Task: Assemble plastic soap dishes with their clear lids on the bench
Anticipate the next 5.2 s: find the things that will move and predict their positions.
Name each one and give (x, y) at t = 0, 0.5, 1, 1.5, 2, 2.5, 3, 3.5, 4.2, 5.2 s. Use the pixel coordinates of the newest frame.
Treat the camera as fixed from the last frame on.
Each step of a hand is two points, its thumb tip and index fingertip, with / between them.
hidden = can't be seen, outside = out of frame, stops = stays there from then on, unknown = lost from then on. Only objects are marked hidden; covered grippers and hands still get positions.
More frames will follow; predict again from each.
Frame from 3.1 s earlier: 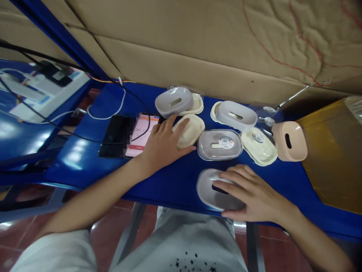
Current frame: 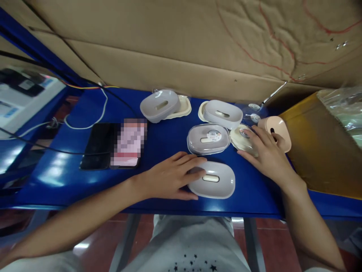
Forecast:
gray slotted soap dish tray: (212, 179) (211, 177) (211, 176) (212, 175) (211, 171) (211, 172) (210, 172) (204, 163) (196, 152) (189, 151)
clear lid with sticker: (245, 138) (248, 139) (245, 141) (246, 139) (236, 162) (211, 169) (210, 169) (204, 160) (196, 149) (189, 148)
cream soap dish base: (243, 143) (243, 143) (243, 143) (243, 143) (243, 143) (243, 143) (243, 143) (243, 143) (243, 143) (234, 169)
peach slotted soap dish tray: (276, 134) (276, 134) (276, 134) (276, 134) (276, 134) (276, 134) (276, 134) (276, 134) (275, 134) (257, 147)
left hand: (197, 196)/(205, 175) (196, 193)/(203, 174) (197, 193)/(207, 170) (196, 191)/(207, 167) (195, 189)/(206, 154) (196, 189)/(206, 150) (195, 187)/(207, 154) (192, 177)/(201, 148) (186, 165)/(193, 138) (225, 195)/(234, 184)
right hand: (240, 149)/(244, 131) (251, 142)/(249, 133) (241, 151)/(244, 132) (242, 151)/(244, 131) (231, 179)/(231, 148) (215, 191)/(212, 164) (214, 189)/(207, 167) (222, 179)/(216, 152) (263, 149)/(267, 125) (261, 165)/(259, 147)

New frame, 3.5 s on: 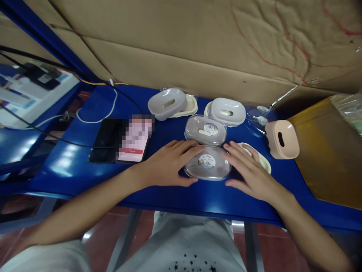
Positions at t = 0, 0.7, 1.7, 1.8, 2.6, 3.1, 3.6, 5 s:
gray slotted soap dish tray: (208, 163) (201, 152) (197, 153) stops
clear lid with sticker: (208, 161) (201, 149) (198, 151) stops
cream soap dish base: (254, 159) (254, 159) (242, 173) (239, 175) hidden hidden hidden hidden
peach slotted soap dish tray: (282, 140) (284, 139) (265, 151) (254, 165) (237, 179) (233, 178) (237, 178) (238, 179)
clear lid with sticker: (261, 123) (261, 123) (261, 123) (261, 123) (261, 123) (261, 123) (261, 123) (256, 158)
left hand: (195, 177)/(206, 149) (189, 164)/(198, 138) (227, 197)/(237, 187) (221, 191)/(235, 185) (224, 192)/(225, 186) (218, 185)/(222, 186) (218, 189)/(223, 185) (224, 192)/(235, 175)
right hand: (225, 181)/(221, 154) (269, 153)/(275, 129) (267, 170)/(265, 151) (261, 183)/(255, 161) (252, 193)/(231, 177) (243, 194)/(226, 173) (256, 139)/(265, 117) (259, 177)/(256, 146)

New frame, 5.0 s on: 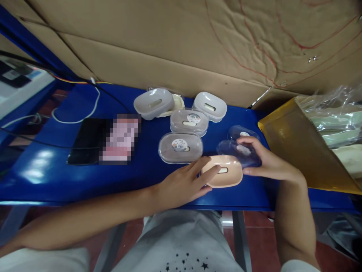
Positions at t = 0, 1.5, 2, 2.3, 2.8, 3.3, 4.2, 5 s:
peach slotted soap dish tray: (222, 171) (219, 166) (220, 153) (219, 146) (218, 142) (221, 144) stops
clear lid with sticker: (239, 153) (222, 164) (223, 151) (221, 144) (221, 140) (223, 142) stops
gray slotted soap dish tray: (210, 107) (210, 107) (210, 107) (210, 107) (210, 107) (210, 107) (210, 107) (221, 109)
left hand: (210, 184)/(219, 168) (210, 178)/(214, 158) (200, 180)/(214, 173) (180, 161)/(183, 144) (190, 158)/(197, 144) (193, 159)/(201, 145) (192, 126)/(197, 113) (218, 118)/(218, 112)
right hand: (241, 168)/(237, 141) (216, 183)/(215, 148) (217, 170)/(221, 136) (216, 162)/(219, 134) (215, 154)/(216, 136) (211, 160)/(203, 147) (241, 146)/(244, 129) (241, 144)/(243, 129)

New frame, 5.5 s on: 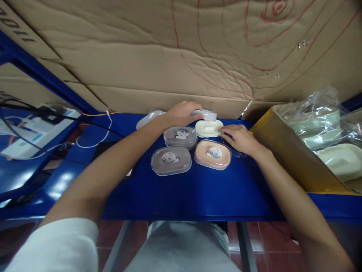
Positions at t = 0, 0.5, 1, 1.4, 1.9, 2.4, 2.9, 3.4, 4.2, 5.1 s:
clear lid with sticker: (235, 144) (235, 144) (235, 144) (235, 144) (235, 144) (235, 144) (235, 144) (235, 144) (241, 181) (197, 194)
gray slotted soap dish tray: (204, 115) (192, 119) (187, 119) (187, 119) (201, 125) (202, 187) (198, 187) (198, 190) (196, 194) (195, 197)
cream soap dish base: (209, 128) (218, 133) (205, 193) (203, 194) (197, 193) (192, 196) (194, 202) hidden hidden hidden
left hand: (203, 117)/(201, 116) (192, 122)/(191, 120) (191, 181)/(201, 171) (187, 206)/(189, 199) (181, 207)/(183, 197) (188, 206)/(190, 183) (186, 207)/(190, 184) (186, 206)/(191, 190) (188, 213)/(188, 185) (189, 214)/(187, 181)
right hand: (222, 137)/(217, 133) (227, 141)/(225, 139) (215, 214)/(206, 210) (211, 137)/(207, 130) (211, 138)/(209, 137) (219, 213)/(205, 217) (218, 208)/(202, 204) (215, 212)/(204, 206) (251, 206)/(249, 177) (210, 214)/(200, 196)

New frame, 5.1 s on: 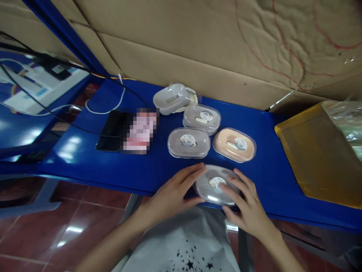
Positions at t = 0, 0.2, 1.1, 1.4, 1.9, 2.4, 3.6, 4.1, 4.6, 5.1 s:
gray slotted soap dish tray: (188, 144) (188, 144) (195, 148) (211, 152) (230, 151) (228, 153) (228, 153) (228, 152) (236, 148) (232, 150)
clear lid with sticker: (188, 141) (188, 141) (195, 145) (212, 148) (230, 148) (230, 150) (230, 150) (229, 149) (236, 145) (234, 142)
clear lid with sticker: (217, 183) (216, 182) (242, 160) (251, 139) (251, 128) (253, 129) (260, 130) stops
gray slotted soap dish tray: (217, 186) (216, 185) (242, 164) (250, 143) (250, 132) (252, 132) (259, 134) stops
gray slotted soap dish tray: (171, 99) (171, 99) (171, 99) (171, 99) (171, 99) (171, 96) (175, 94) (177, 129) (175, 142) (164, 161)
cream soap dish base: (192, 98) (192, 98) (192, 98) (192, 98) (192, 98) (192, 98) (190, 95) (196, 131) (191, 142) (182, 141)
clear lid with sticker: (191, 93) (191, 93) (191, 93) (191, 93) (191, 93) (191, 93) (185, 88) (193, 121) (189, 135) (191, 129)
gray soap dish with clear lid: (202, 119) (202, 119) (202, 119) (202, 119) (202, 119) (202, 119) (204, 119) (206, 106) stops
left hand: (203, 199)/(207, 167) (202, 198)/(206, 166) (193, 161)/(202, 150) (208, 166)/(217, 155) (227, 166)/(236, 153) (178, 106)/(182, 81) (179, 108)/(176, 79) (180, 142)/(180, 112) (180, 158)/(176, 123) (168, 176)/(162, 151)
right hand: (225, 203)/(218, 185) (224, 203)/(218, 184) (246, 176)/(248, 156) (256, 154)/(256, 136) (255, 142)/(257, 124) (252, 143)/(250, 130) (209, 137)/(203, 128) (225, 156)/(219, 143) (206, 159)/(199, 138) (195, 141)/(188, 123)

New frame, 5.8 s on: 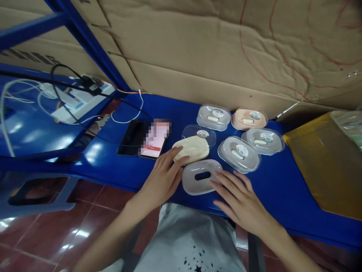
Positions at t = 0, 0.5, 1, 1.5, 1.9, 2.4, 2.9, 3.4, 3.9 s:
gray slotted soap dish tray: (203, 176) (213, 174) (201, 151) (201, 151) (201, 150) (216, 181) (213, 184) stops
cream soap dish base: (191, 150) (172, 167) (178, 187) (213, 184) (213, 185) (213, 185) hidden hidden hidden
clear lid with sticker: (200, 136) (200, 136) (200, 136) (200, 136) (200, 136) (200, 136) (200, 136) (194, 129) (197, 134)
left hand: (179, 172)/(191, 160) (163, 192)/(166, 184) (162, 205)/(168, 205) (194, 185)/(198, 175) (189, 162)/(188, 140) (199, 196)/(202, 173) (196, 199)/(200, 175) (189, 141)/(197, 119) (189, 145)/(196, 125)
right hand: (217, 199)/(210, 184) (226, 191)/(222, 180) (218, 187)/(218, 168) (234, 190)/(232, 169) (215, 159)/(209, 138) (231, 197)/(230, 173) (226, 201)/(225, 179) (231, 198)/(236, 176) (231, 199)/(236, 176)

